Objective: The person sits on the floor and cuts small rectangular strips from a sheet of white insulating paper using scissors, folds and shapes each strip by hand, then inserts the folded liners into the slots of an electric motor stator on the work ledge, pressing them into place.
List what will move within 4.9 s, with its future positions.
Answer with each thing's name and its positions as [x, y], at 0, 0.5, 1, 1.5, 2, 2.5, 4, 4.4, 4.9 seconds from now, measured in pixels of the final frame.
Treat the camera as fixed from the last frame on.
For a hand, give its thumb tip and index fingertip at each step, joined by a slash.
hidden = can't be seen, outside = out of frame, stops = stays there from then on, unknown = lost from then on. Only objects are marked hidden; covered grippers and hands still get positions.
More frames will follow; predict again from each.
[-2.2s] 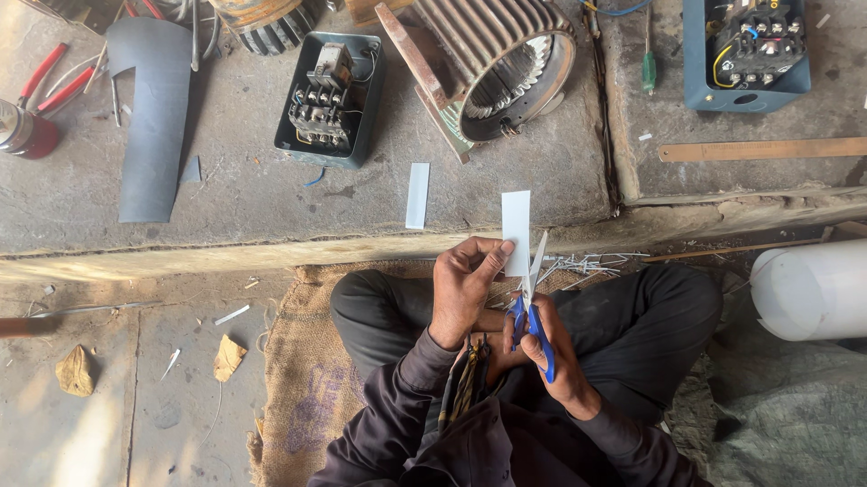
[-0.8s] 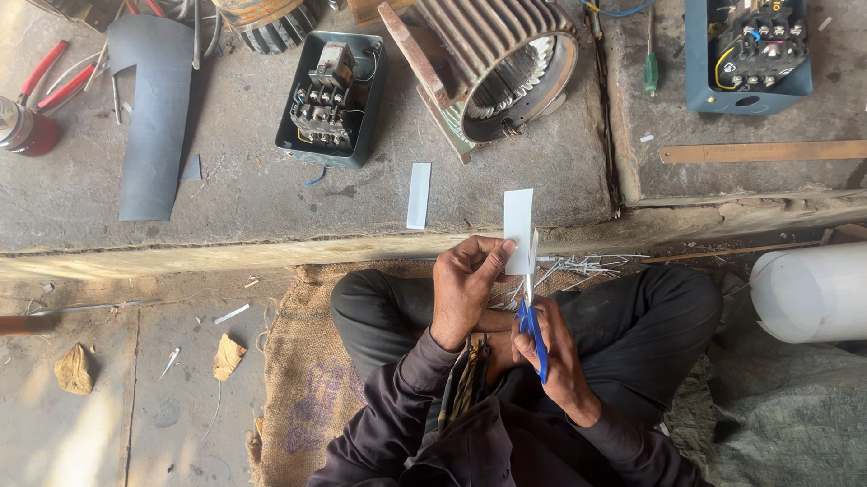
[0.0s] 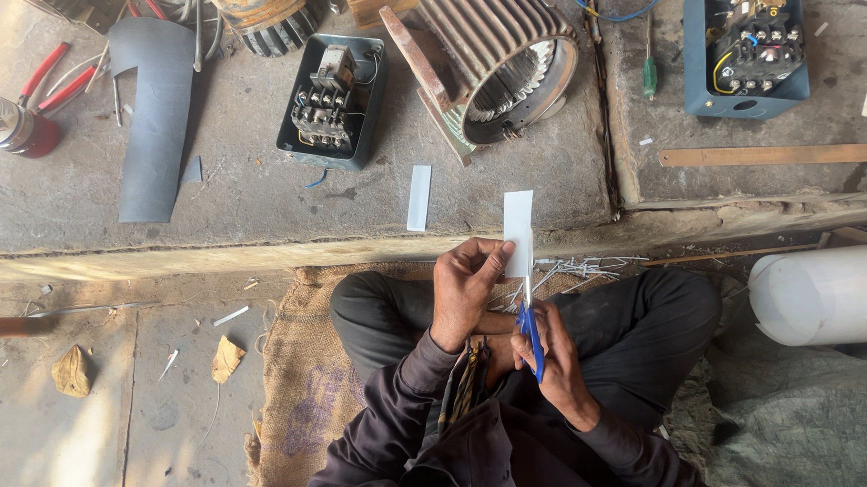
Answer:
white insulating paper strip: [518, 233] [516, 234] [516, 233] [524, 246] [529, 250] [529, 251] [533, 269] [531, 268] [429, 273]
blue-handled scissors: [528, 304] [528, 305] [527, 305] [535, 301] [537, 297] [537, 298] [544, 294] [543, 292] [534, 315]
left hand: [509, 247]/[511, 251] [509, 250]/[510, 251] [509, 236]/[510, 236] [519, 248]/[519, 254] [523, 252]/[523, 257] [522, 253]/[521, 258] [530, 251]/[528, 254] [528, 250]/[527, 253] [424, 228]/[419, 223]
right hand: [515, 333]/[517, 306] [514, 337]/[519, 307] [515, 336]/[517, 304] [528, 332]/[520, 300] [525, 324]/[525, 297] [524, 323]/[526, 301] [527, 320]/[530, 299] [524, 322]/[530, 297] [543, 339]/[548, 309]

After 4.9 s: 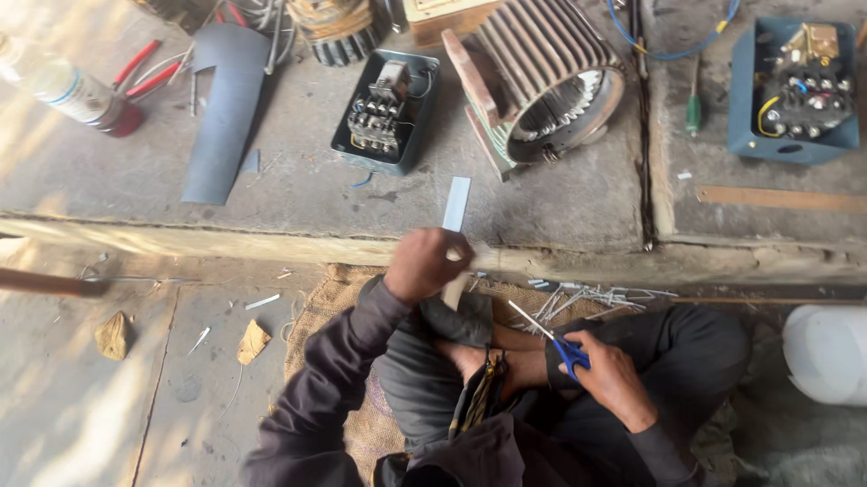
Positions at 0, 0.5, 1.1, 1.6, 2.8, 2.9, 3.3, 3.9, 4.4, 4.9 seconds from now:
white insulating paper strip: [457, 284] [418, 280] [398, 283] [511, 328] [526, 325] [530, 328] [534, 333] [548, 340] [545, 335] [545, 331]
blue-handled scissors: [554, 340] [534, 332] [531, 313] hidden hidden hidden hidden hidden hidden hidden
left hand: [456, 240]/[452, 234] [382, 238]/[395, 237] [398, 276]/[400, 275] [507, 308]/[509, 309] [521, 308]/[525, 306] [526, 310]/[528, 308] [532, 304]/[533, 300] [541, 311]/[539, 304] [537, 304]/[535, 294] [541, 303]/[539, 293]
right hand: [561, 364]/[568, 335] [537, 350]/[542, 328] [536, 318]/[530, 304] [521, 311]/[515, 300] [535, 308]/[532, 295] [538, 307]/[535, 296] [547, 310]/[546, 298] [553, 307]/[547, 298] [550, 309]/[550, 289] [565, 307]/[560, 296]

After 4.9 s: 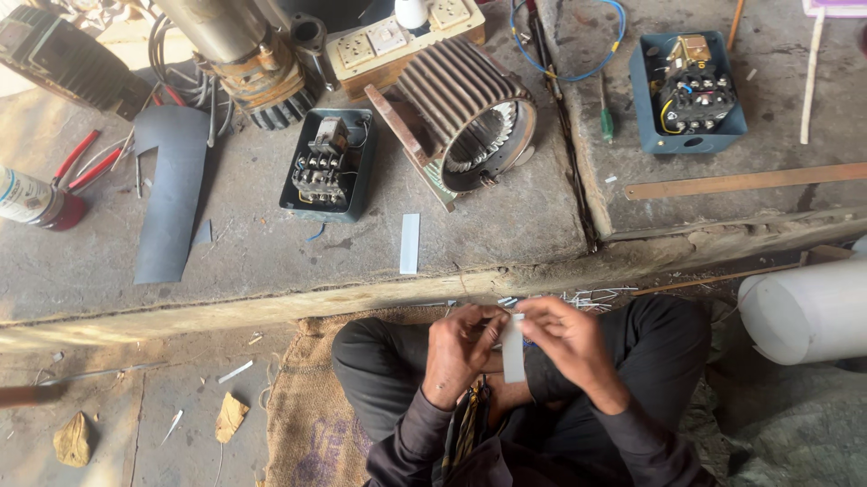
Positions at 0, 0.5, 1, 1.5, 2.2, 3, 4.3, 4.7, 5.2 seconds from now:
white insulating paper strip: [513, 348] [515, 344] [511, 341] [516, 337] [521, 324] [519, 335] [524, 343] stops
left hand: [502, 320]/[500, 312] [507, 321]/[504, 313] [502, 321]/[498, 314] [505, 321]/[500, 316] [482, 310]/[482, 302] [505, 317]/[505, 311] [515, 317]/[511, 304] stops
right hand: [529, 321]/[522, 310] [523, 322]/[518, 312] [520, 319]/[520, 308] [518, 319]/[516, 312] [528, 312]/[527, 303] [523, 313]/[520, 302] [528, 313]/[530, 299] stops

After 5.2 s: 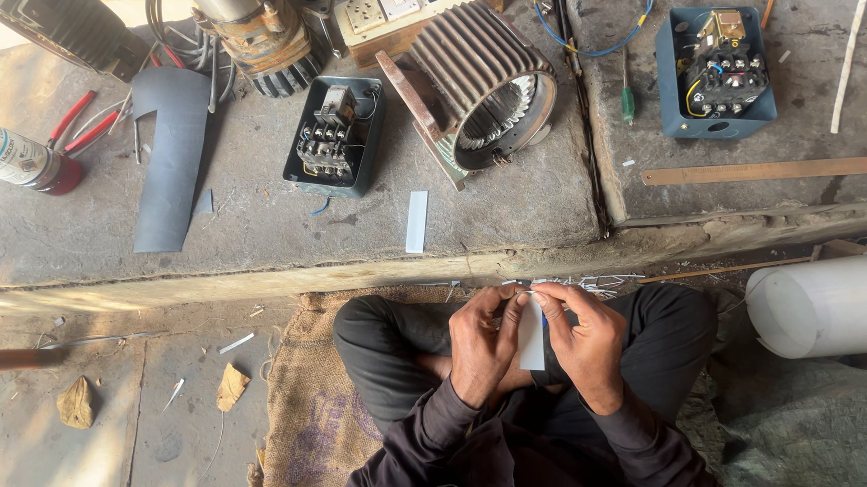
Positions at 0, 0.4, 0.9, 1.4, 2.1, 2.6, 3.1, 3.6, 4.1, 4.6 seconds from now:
white insulating paper strip: [531, 331] [529, 331] [535, 296] [572, 296] [541, 325] [537, 330] [543, 333] [546, 328] [551, 334] [551, 325]
left hand: [524, 297]/[521, 289] [512, 296]/[523, 290] [503, 285]/[503, 281] [450, 285]/[494, 269] [528, 303]/[530, 294] [533, 306]/[531, 290] [532, 305]/[532, 293] [529, 302]/[528, 291] [534, 309]/[536, 296] [537, 310]/[538, 295]
right hand: [539, 293]/[542, 282] [542, 296]/[547, 288] [555, 309]/[550, 301] [601, 293]/[597, 280] [549, 302]/[551, 281] [545, 302]/[541, 293] [546, 302]/[542, 292] [544, 301]/[541, 289] [548, 299]/[549, 291] [550, 299]/[552, 291]

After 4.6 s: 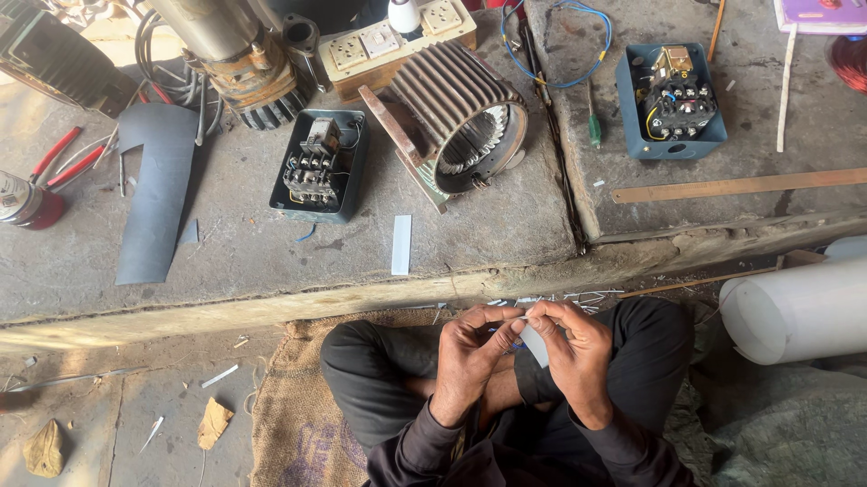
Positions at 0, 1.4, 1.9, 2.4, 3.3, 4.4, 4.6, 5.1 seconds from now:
white insulating paper strip: [534, 342] [518, 321] [525, 318] [509, 340] [512, 347] stops
left hand: [519, 327]/[521, 313] [504, 323]/[502, 315] [531, 340]/[526, 334] [503, 320]/[504, 313] stops
right hand: [532, 316]/[533, 308] [531, 315]/[537, 293] [535, 311]/[543, 284] [521, 320]/[519, 301] [520, 320]/[517, 305] stops

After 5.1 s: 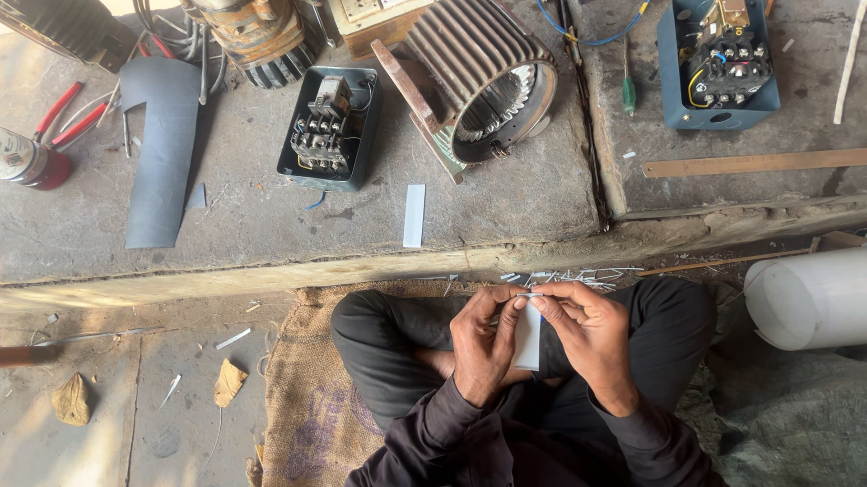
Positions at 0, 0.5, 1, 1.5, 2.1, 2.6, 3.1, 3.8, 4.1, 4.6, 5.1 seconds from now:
white insulating paper strip: [527, 333] [528, 328] [510, 224] [586, 197] [596, 198] [597, 203] [600, 192] [595, 201] [598, 196] [604, 189] [634, 174]
long brownish metal ruler: [759, 164] [759, 164] [759, 164] outside [863, 163] [830, 174] outside [843, 176] [854, 177] outside outside
left hand: [522, 300]/[521, 292] [523, 299]/[522, 291] [544, 238]/[558, 217] [629, 237]/[618, 197] [651, 251]/[627, 197] [658, 257]/[630, 202] [652, 238]/[628, 191] [629, 247]/[614, 197] [631, 244]/[616, 192] [644, 230]/[627, 174] [624, 216]/[604, 167]
right hand: [539, 301]/[537, 289] [538, 300]/[537, 290] [657, 175]/[661, 148] [636, 191]/[640, 181] [637, 192]/[637, 183] [630, 192]/[632, 178] [636, 177]/[636, 166] [635, 210]/[632, 195] [637, 214]/[633, 202] [637, 177]/[638, 173] [651, 197]/[657, 191]

